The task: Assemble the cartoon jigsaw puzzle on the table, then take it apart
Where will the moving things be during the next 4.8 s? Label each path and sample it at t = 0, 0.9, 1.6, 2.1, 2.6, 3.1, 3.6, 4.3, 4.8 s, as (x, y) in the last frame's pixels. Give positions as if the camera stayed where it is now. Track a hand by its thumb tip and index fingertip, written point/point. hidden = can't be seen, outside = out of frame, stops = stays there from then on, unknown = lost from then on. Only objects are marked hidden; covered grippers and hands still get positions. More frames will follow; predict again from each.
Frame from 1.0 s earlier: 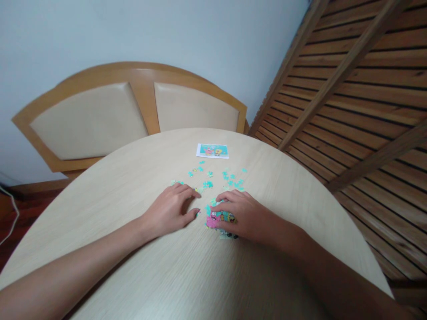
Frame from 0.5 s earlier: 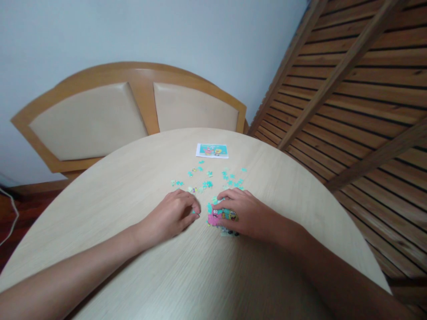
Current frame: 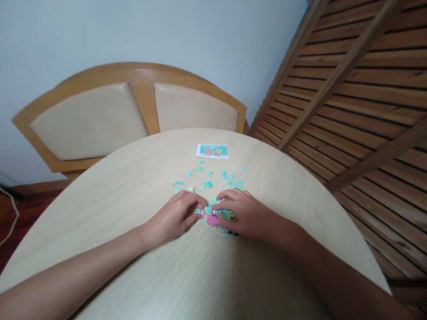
pink and green puzzle piece: (193, 189) (193, 189) (193, 192) (193, 193) (196, 199) (208, 209) (209, 206) (210, 218) (211, 217)
left hand: (200, 214)/(205, 209) (206, 216)/(207, 217) (197, 198)/(198, 199) (196, 196)/(199, 191) (195, 198)/(201, 197) (208, 209)/(208, 194) (209, 206)/(208, 206) (209, 222)/(209, 225) (207, 222)/(210, 209)
right hand: (216, 223)/(211, 212) (215, 222)/(210, 213) (216, 222)/(212, 211) (215, 222)/(212, 211) (218, 212)/(211, 203) (210, 213)/(206, 203) (211, 207)/(209, 206) (211, 216)/(208, 218) (209, 224)/(211, 212)

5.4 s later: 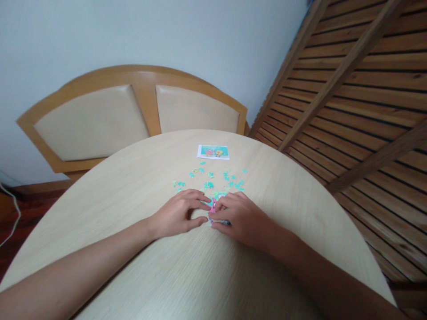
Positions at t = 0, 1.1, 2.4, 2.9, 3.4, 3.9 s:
yellow-green patterned puzzle piece: (196, 171) hidden (198, 205) (206, 210) (217, 209) (221, 212)
left hand: (207, 221)/(214, 212) (197, 191)/(193, 176) (199, 208)/(204, 201) (207, 210)/(209, 194) (209, 223)/(214, 205) (211, 225)/(216, 220)
right hand: (212, 226)/(211, 220) (213, 224)/(214, 222) (215, 224)/(213, 222) (210, 216)/(209, 208) (218, 206)/(212, 209) (222, 213)/(218, 212)

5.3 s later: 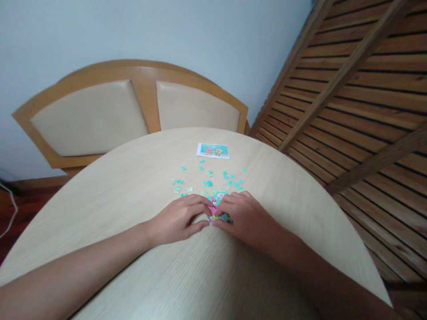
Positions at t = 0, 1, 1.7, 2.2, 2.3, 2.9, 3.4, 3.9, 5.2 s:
left hand: (209, 223)/(214, 219) (209, 235)/(219, 223) (213, 243)/(219, 223) (213, 242)/(219, 223) (213, 241)/(219, 224) (200, 207)/(205, 206) (201, 208)/(208, 209) (203, 210)/(210, 210) (203, 212)/(206, 214)
right hand: (212, 223)/(218, 216) (224, 208)/(226, 209) (243, 186)/(239, 185) (233, 194)/(230, 189) (235, 195)/(233, 191) (238, 197)/(236, 193) (239, 199)/(237, 194) (238, 200)/(236, 194) (214, 207)/(212, 205)

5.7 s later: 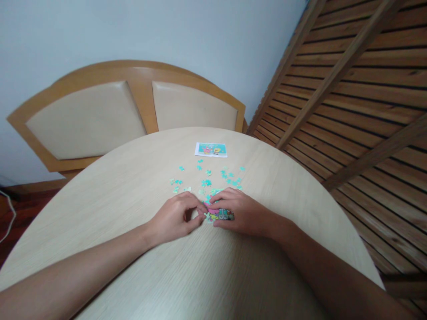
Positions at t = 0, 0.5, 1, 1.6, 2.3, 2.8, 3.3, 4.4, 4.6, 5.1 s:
turquoise puzzle piece: (184, 196) (184, 196) (184, 196) (184, 196) (184, 196) (185, 197) (190, 205) (213, 198) (216, 197) (209, 201)
left hand: (202, 215)/(207, 215) (202, 217)/(207, 217) (204, 219)/(208, 217) (206, 225)/(210, 225) (177, 194)/(182, 188) (180, 196)/(183, 195) (186, 201)/(190, 205) (204, 221)/(218, 215) (205, 222)/(215, 215) (206, 205)/(209, 207)
right hand: (213, 225)/(208, 212) (213, 225)/(208, 212) (214, 225)/(208, 213) (213, 226)/(209, 213) (215, 209)/(212, 200) (223, 203)/(219, 197) (221, 205)/(218, 199) (219, 195)/(215, 195) (219, 195)/(218, 196) (210, 207)/(213, 205)

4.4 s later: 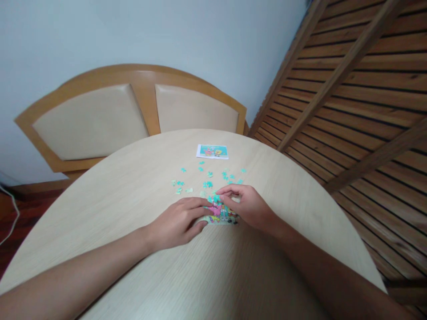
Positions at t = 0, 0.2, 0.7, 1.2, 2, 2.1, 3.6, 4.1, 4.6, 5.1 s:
turquoise puzzle piece: (215, 199) (217, 198) (210, 203) (208, 209) (204, 206) (203, 208) (204, 214) (203, 216) hidden hidden
left hand: (206, 223)/(219, 216) (206, 224)/(216, 216) (207, 206)/(210, 208) (208, 208)/(207, 213) (203, 202)/(205, 203) (203, 203)/(206, 206) (206, 209)/(207, 211) (203, 205)/(204, 200) (195, 198)/(198, 191) (188, 187)/(188, 175)
right hand: (220, 197)/(216, 196) (220, 197)/(219, 197) (211, 208)/(214, 206) (210, 209)/(208, 203) (212, 213)/(212, 212) (212, 218)/(210, 211) (212, 226)/(209, 217) (212, 230)/(210, 219) (209, 216)/(206, 205) (208, 216)/(205, 197)

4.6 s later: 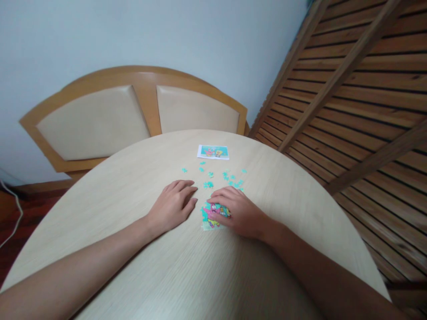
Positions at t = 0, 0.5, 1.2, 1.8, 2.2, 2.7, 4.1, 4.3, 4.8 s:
partly assembled cartoon puzzle: (218, 214) (218, 214) (222, 211) (226, 210) (223, 214) (214, 217) (220, 215) stops
light turquoise puzzle piece: hidden hidden (200, 196) (198, 203) (198, 210) (201, 218) hidden hidden hidden
left hand: (196, 198)/(198, 191) (189, 187)/(189, 175) (198, 200)/(203, 193) (198, 206)/(204, 198) (195, 211)/(203, 204) (205, 214)/(209, 200) (214, 257)/(232, 234) stops
right hand: (209, 216)/(207, 205) (209, 216)/(206, 197) (214, 217)/(211, 201) (221, 222)/(218, 202) (224, 235)/(217, 208) (206, 219)/(206, 212) (230, 204)/(225, 203) stops

